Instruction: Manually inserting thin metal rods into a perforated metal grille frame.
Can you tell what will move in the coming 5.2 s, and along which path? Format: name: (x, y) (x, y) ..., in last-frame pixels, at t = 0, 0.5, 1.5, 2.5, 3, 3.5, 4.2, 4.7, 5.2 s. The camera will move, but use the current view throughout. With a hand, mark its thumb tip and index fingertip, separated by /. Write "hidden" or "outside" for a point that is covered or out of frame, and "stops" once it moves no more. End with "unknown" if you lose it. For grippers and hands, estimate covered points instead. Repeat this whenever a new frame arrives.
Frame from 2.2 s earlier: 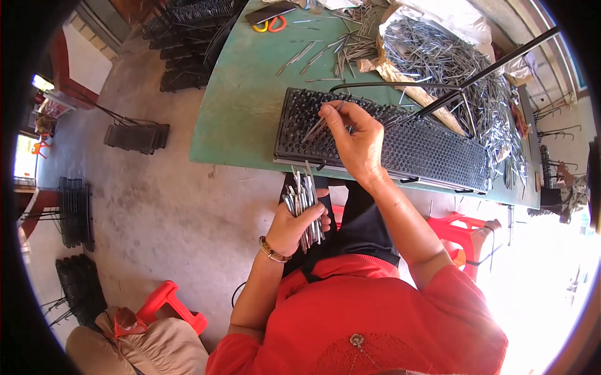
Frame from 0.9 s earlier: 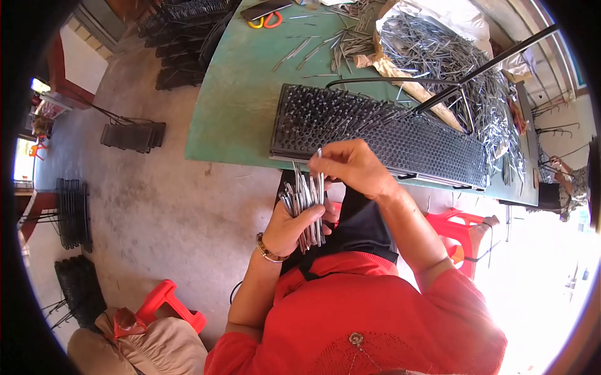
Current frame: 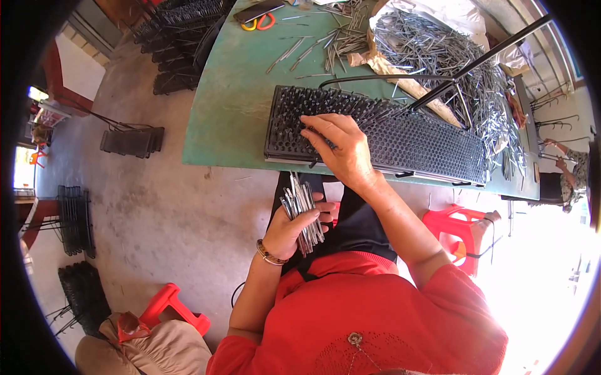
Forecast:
bundle of thin metal rods: (302, 212) (307, 211) (300, 202) (308, 210) (307, 208) (298, 209) (286, 209) stops
few thin metal rods: hidden hidden (333, 136) (327, 139) (318, 138) hidden hidden hidden hidden
few thin metal rods: hidden hidden hidden hidden hidden (310, 183) (284, 130) (278, 131) hidden
left hand: (316, 212)/(320, 195) (319, 212)/(324, 197) (313, 195)/(318, 187) (323, 207)/(327, 200) (324, 208)/(328, 198) (313, 206)/(318, 193) (300, 203)/(302, 191) stops
right hand: (311, 131)/(310, 116) (307, 136)/(302, 123) (346, 114)/(343, 110) (339, 134)/(340, 124) (327, 141)/(324, 130) (307, 166)/(305, 167) (290, 117)/(291, 111) (285, 120)/(285, 114) (278, 133)/(276, 122)

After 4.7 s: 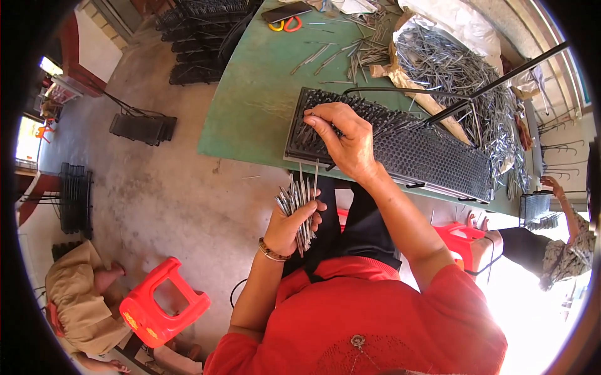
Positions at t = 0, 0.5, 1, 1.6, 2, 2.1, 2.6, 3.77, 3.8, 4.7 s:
bundle of thin metal rods: (299, 208) (298, 209) (300, 210) (300, 205) (293, 203) (302, 202) (328, 209) (316, 226) (316, 226) (318, 222)
left hand: (313, 203)/(316, 193) (313, 203)/(317, 193) (313, 203)/(317, 192) (315, 198)/(320, 188) (310, 197)/(314, 187) (319, 199)/(322, 188) (345, 215)/(349, 203) (328, 225)/(332, 215) (328, 225)/(332, 215) (331, 219)/(334, 208)
right hand: (313, 120)/(313, 114) (303, 132)/(303, 122) (303, 136)/(304, 126) (309, 131)/(305, 118) (322, 151)/(318, 144) (324, 162)/(320, 156) (346, 172)/(343, 174) (322, 138)/(321, 123) (321, 139)/(320, 124) (319, 139)/(317, 130)

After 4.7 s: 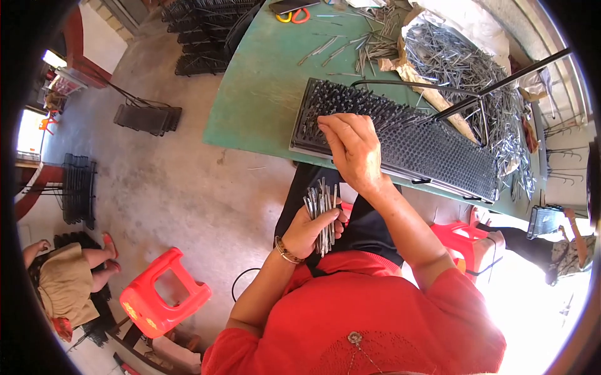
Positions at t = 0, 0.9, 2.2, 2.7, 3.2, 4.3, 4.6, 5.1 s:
bundle of thin metal rods: (322, 214) (319, 209) (327, 209) (328, 210) (327, 206) (333, 210) (335, 223) (333, 232)
left hand: (335, 211)/(339, 201) (332, 207)/(335, 196) (339, 207)/(345, 198) (340, 210)/(347, 202) (339, 202)/(346, 190) (345, 204)/(351, 195) (346, 219)/(350, 213) (345, 236)/(350, 229)
right hand: (325, 130)/(324, 121) (338, 138)/(336, 125) (344, 127)/(345, 116) (336, 131)/(336, 117) (337, 135)/(339, 122) (364, 125)/(364, 113) (360, 129)/(363, 114) (349, 143)/(350, 129)

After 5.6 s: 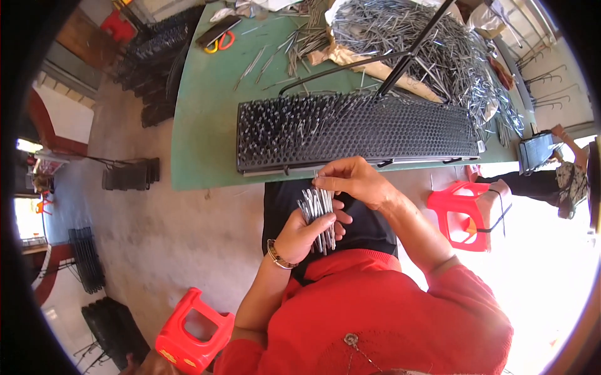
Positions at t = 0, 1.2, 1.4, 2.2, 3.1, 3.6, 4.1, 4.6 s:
bundle of thin metal rods: (319, 216) (335, 188) (333, 187) (332, 184) (340, 178) (347, 186) stops
few thin metal rods: hidden hidden hidden hidden (360, 165) (368, 100) (364, 100) hidden
left hand: (331, 216)/(338, 204) (347, 182)/(353, 179) (345, 183)/(351, 178) (344, 179)/(351, 176) (354, 171)/(361, 165) (357, 179)/(364, 174) stops
right hand: (319, 181)/(316, 182) (348, 102)/(349, 93) (347, 103)/(349, 94) (342, 116)/(343, 105) (360, 141)/(355, 143) (374, 87)/(372, 82) (371, 89)/(370, 82) (361, 105)/(361, 94)

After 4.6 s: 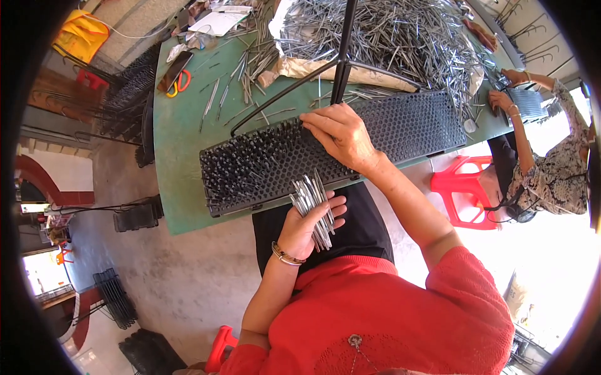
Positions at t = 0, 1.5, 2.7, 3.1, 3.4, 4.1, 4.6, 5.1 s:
bundle of thin metal rods: (314, 208) (318, 201) (327, 201) (325, 204) (322, 206) stops
few thin metal rods: hidden hidden (342, 187) (326, 119) (320, 117) hidden hidden hidden
left hand: (325, 205)/(330, 193) (330, 199)/(336, 190) (338, 197)/(344, 183) (335, 198)/(343, 189) (331, 198)/(338, 189) stops
right hand: (310, 128)/(307, 117) (331, 107)/(328, 98) (333, 161)/(332, 163) (331, 102)/(330, 97) (324, 100)/(324, 94) (317, 113)/(317, 106) (316, 120)/(317, 112) (320, 114)/(320, 104)

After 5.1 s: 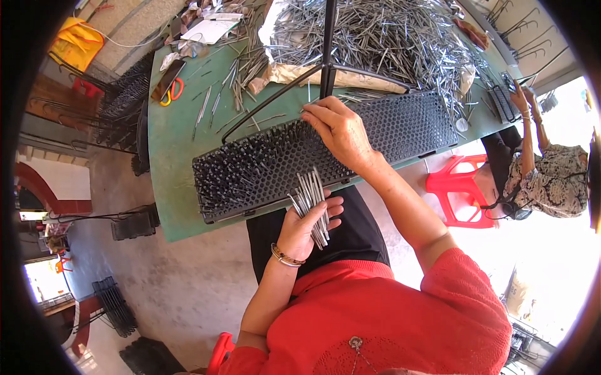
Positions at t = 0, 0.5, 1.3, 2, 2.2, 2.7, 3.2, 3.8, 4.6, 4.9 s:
bundle of thin metal rods: (312, 206) (308, 204) (308, 209) (309, 209) (306, 209) (306, 210) (306, 215) (303, 212) (302, 217) (302, 219)
few thin metal rods: hidden hidden hidden hidden hidden (306, 172) (296, 135) (292, 139) hidden hidden
few thin metal rods: hidden hidden hidden hidden hidden hidden hidden hidden (298, 195) (296, 162)
left hand: (323, 204)/(327, 192) (320, 200)/(325, 190) (320, 204)/(326, 195) (320, 205)/(328, 198) (315, 204)/(326, 195) (314, 204)/(325, 194) (313, 206)/(324, 198) stops
right hand: (309, 119)/(309, 109) (313, 158)/(318, 151) (306, 117)/(308, 109) (293, 141)/(291, 130) (299, 146)/(301, 135) (303, 158)/(305, 157) (301, 125)/(301, 118) (300, 136)/(296, 125) (294, 175)/(294, 163) (294, 141)/(292, 140)

